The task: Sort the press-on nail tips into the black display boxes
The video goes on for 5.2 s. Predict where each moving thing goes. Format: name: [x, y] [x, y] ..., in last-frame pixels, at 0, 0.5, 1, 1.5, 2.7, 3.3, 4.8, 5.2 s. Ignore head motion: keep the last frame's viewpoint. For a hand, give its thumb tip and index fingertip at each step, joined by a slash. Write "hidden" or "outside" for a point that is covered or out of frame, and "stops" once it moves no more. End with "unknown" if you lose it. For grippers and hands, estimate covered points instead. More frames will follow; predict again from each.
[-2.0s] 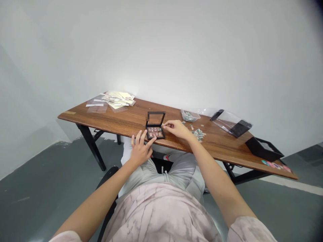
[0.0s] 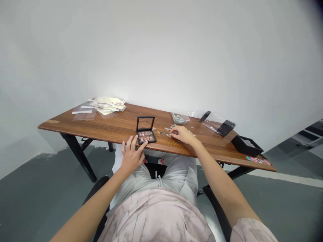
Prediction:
small press-on nail tip: hidden hidden [172, 135] [171, 134] [153, 137] [153, 137] hidden hidden
right hand: [171, 134]/[170, 135] [174, 135]/[170, 134] [173, 135]/[172, 134] [171, 134]/[171, 134] [154, 138]/[153, 137] [154, 138]/[153, 137] [152, 130]/[150, 130] [152, 137]/[150, 137]

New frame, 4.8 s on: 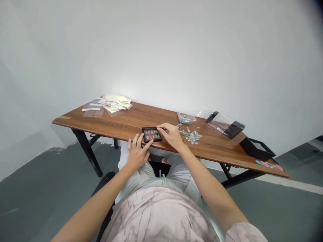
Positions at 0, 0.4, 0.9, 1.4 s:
right hand: [159, 128]/[156, 129] [158, 136]/[156, 135] [157, 138]/[155, 139] [157, 139]/[155, 140]

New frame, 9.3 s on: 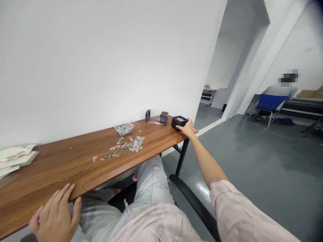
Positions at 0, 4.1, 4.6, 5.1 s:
black display box filled with nail tips: [180, 120] hidden hidden [144, 100]
empty black display box: [148, 116] hidden hidden [118, 106]

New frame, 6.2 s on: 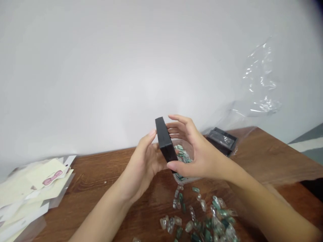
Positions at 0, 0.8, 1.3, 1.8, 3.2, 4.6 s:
empty black display box: [166, 143] [174, 148] [172, 129] [163, 136] [165, 146] [170, 148]
left hand: [157, 129]/[175, 128] [176, 172]/[155, 119] [166, 141]/[147, 121] [155, 139]/[137, 119] [171, 146]/[148, 124] [166, 144]/[151, 124]
right hand: [165, 168]/[167, 115] [178, 144]/[167, 116] [184, 134]/[177, 112] [172, 147]/[170, 123] [169, 156]/[173, 130] [169, 155]/[181, 132]

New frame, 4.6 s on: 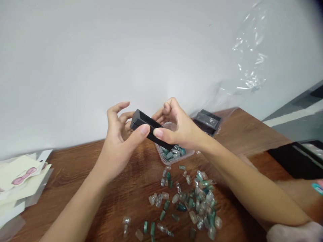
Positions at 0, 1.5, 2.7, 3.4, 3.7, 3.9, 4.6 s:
empty black display box: [152, 130] [149, 114] [128, 135] [129, 157] [133, 157] [135, 160] [141, 167]
glittery press-on nail tip: hidden hidden hidden [197, 177] [197, 177] [197, 178] [181, 181]
left hand: [147, 126]/[130, 105] [120, 142]/[109, 84] [130, 169]/[99, 133] [130, 178]/[112, 162] [133, 178]/[113, 157] [135, 180]/[117, 157] [140, 190]/[127, 161]
right hand: [149, 138]/[166, 113] [192, 78]/[171, 97] [268, 107]/[239, 93] [206, 180]/[198, 177] [202, 181]/[194, 175] [201, 182]/[195, 176] [184, 187]/[182, 179]

